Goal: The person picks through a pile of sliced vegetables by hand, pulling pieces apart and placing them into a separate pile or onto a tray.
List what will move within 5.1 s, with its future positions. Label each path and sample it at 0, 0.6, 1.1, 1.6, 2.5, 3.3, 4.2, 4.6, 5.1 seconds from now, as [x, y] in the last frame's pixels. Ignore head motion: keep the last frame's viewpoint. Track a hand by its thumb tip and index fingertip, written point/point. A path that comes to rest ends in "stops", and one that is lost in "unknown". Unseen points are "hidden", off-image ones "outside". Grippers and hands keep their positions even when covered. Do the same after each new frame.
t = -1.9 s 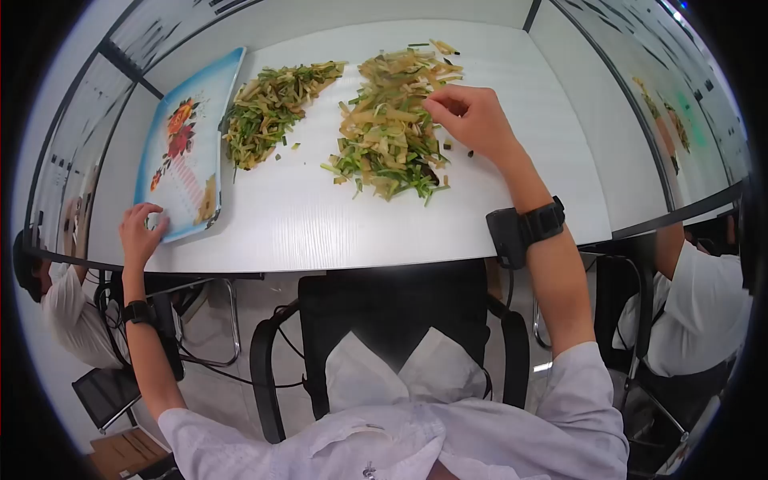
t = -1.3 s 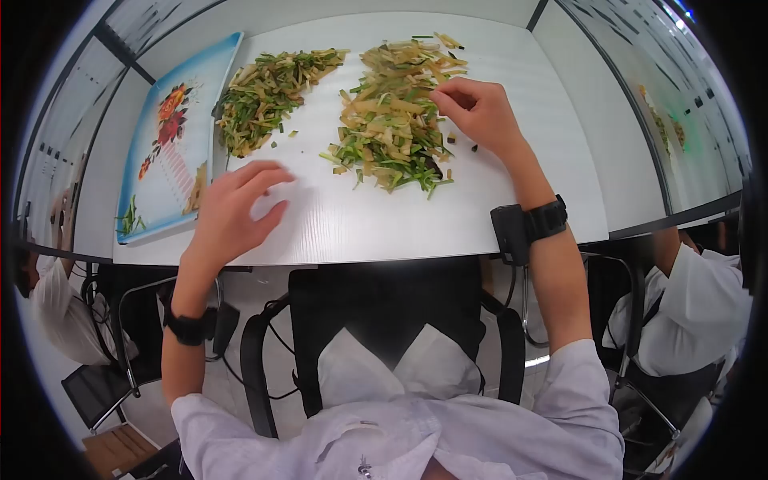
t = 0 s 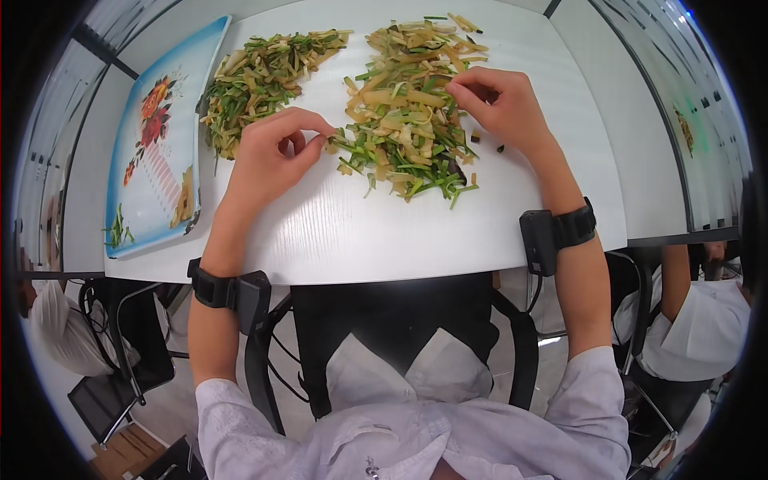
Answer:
thin green vegetable strip: [337, 140] [339, 141] [336, 145] [342, 144] [330, 153] [309, 123] [312, 115] [145, 180] [125, 202]
left hand: [318, 143]/[324, 133] [323, 147]/[327, 135] [332, 155]/[338, 141] [324, 146]/[327, 139] [331, 159]/[336, 144] [303, 127]/[307, 119] [300, 123]/[305, 114] [140, 195]/[138, 182] [123, 203]/[120, 204]

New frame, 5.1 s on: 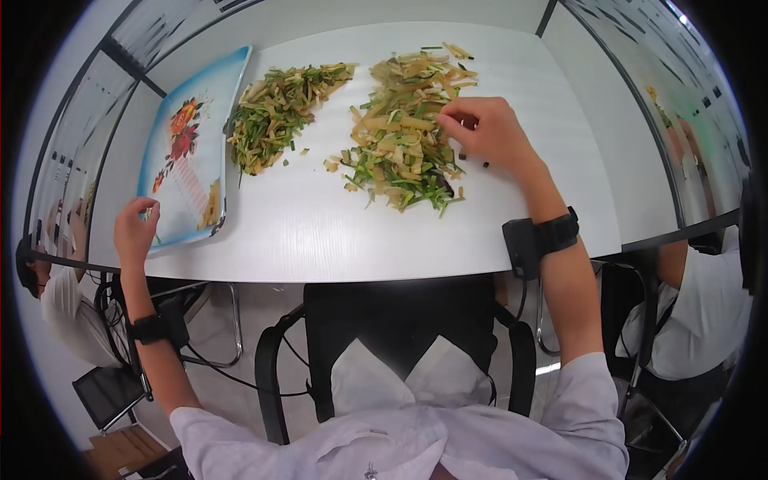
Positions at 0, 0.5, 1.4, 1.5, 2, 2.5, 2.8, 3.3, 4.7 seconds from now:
left hand: [154, 206]/[151, 207] [231, 210]/[231, 190] [346, 198]/[339, 193] [346, 192]/[343, 185] [340, 192]/[343, 178] [352, 201]/[355, 189] [350, 199]/[358, 187] [350, 202]/[366, 183] [348, 197]/[351, 180]

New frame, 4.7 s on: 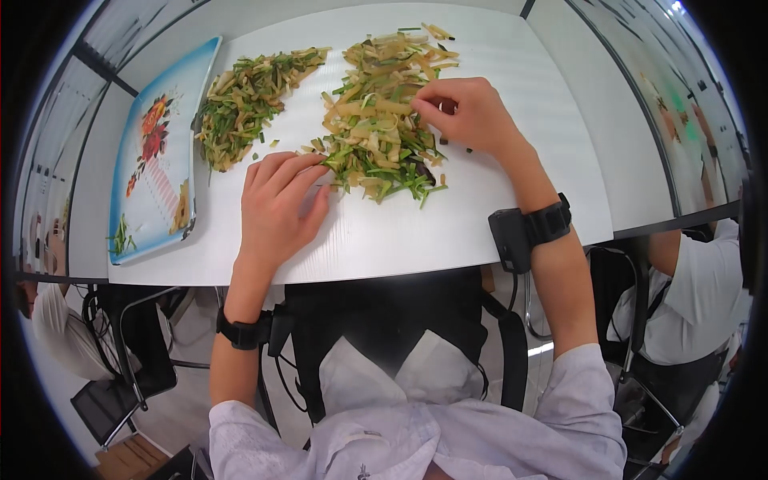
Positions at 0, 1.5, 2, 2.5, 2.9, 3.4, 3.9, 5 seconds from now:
short green vegetable piece: [335, 184] [123, 226] [121, 230] hidden hidden hidden hidden hidden
thin dark green vegetable sliver: hidden [327, 187] [327, 187] [327, 187] [336, 188] [302, 178] [119, 240] hidden
left hand: [321, 190]/[323, 171] [120, 236]/[114, 227] [118, 244]/[113, 222] [145, 211]/[145, 204] [318, 198]/[321, 186] [295, 190]/[294, 182] [113, 244]/[109, 239] [330, 113]/[330, 108]
right hand: [419, 106]/[417, 103] [417, 108]/[416, 107] [417, 106]/[419, 102] [418, 106]/[420, 101] [418, 105]/[419, 101] [416, 107]/[417, 104] [418, 106]/[419, 104] [407, 132]/[398, 123]

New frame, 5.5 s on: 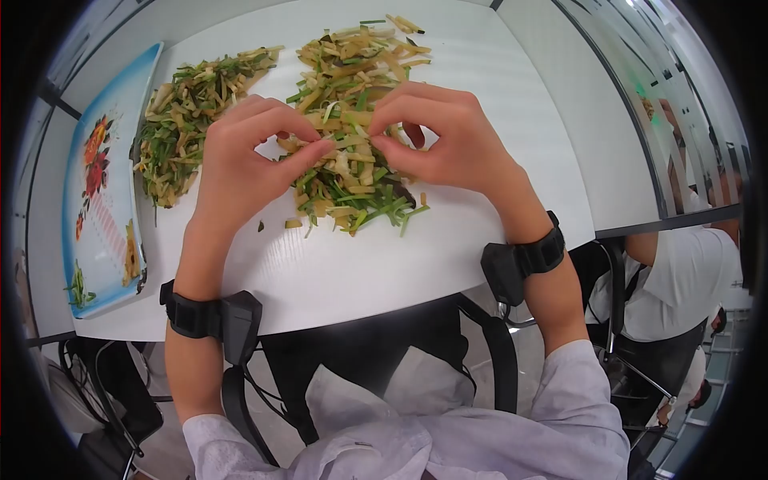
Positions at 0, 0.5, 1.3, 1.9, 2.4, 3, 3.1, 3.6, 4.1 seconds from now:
pale green layered vegetable slice: [340, 139] [351, 144] [354, 141] [367, 148] [365, 146] [362, 144] [365, 148] [369, 145] [364, 142]
left hand: [317, 144]/[309, 137] [330, 158]/[321, 145] [331, 149]/[344, 130] [338, 157]/[352, 143] unknown

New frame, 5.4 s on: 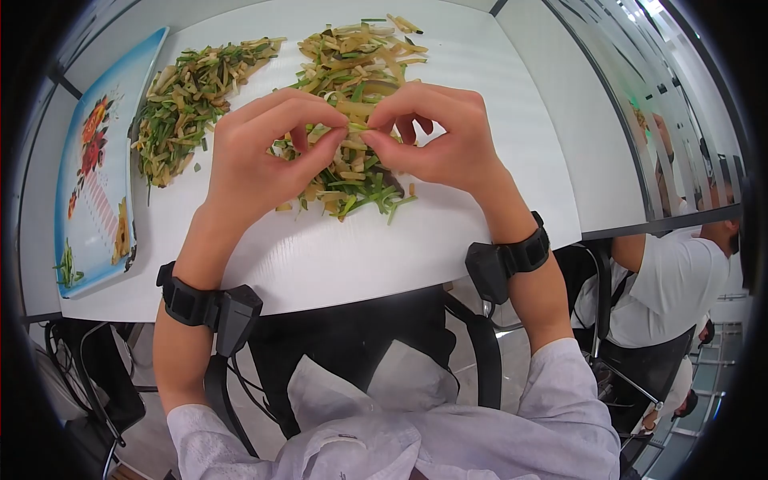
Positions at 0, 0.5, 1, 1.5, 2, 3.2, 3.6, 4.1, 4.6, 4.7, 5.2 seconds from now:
right hand: [372, 133]/[380, 126] [370, 134]/[378, 124] [370, 136]/[377, 125] [372, 137]/[380, 124] [370, 138]/[376, 128] [375, 125]/[373, 108] [377, 125]/[373, 106] [390, 116]/[373, 93] [373, 136]/[363, 116] [372, 135]/[367, 118] [370, 132]/[379, 121]

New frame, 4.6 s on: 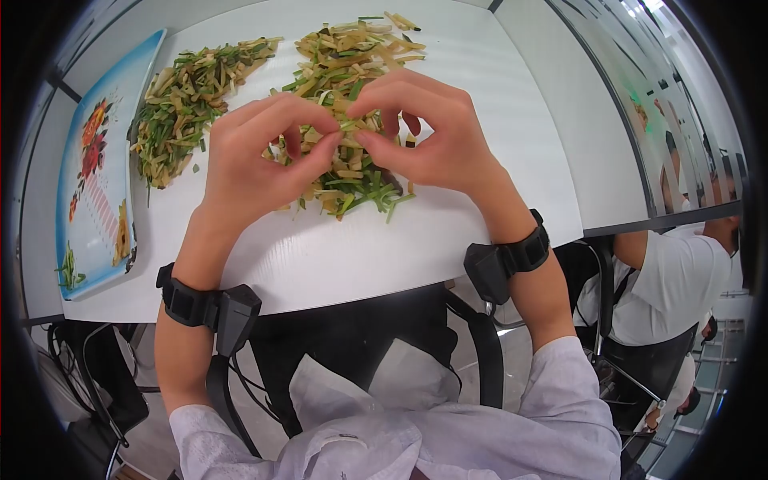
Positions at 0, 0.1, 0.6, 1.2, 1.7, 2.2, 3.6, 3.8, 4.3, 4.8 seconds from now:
right hand: [369, 134]/[358, 114] [368, 133]/[362, 116] [366, 130]/[375, 119] [369, 126]/[372, 120] [366, 126]/[368, 118] [359, 134]/[364, 124] [355, 143]/[362, 134] [359, 135]/[362, 116] [362, 132]/[360, 114] [367, 131]/[357, 122]

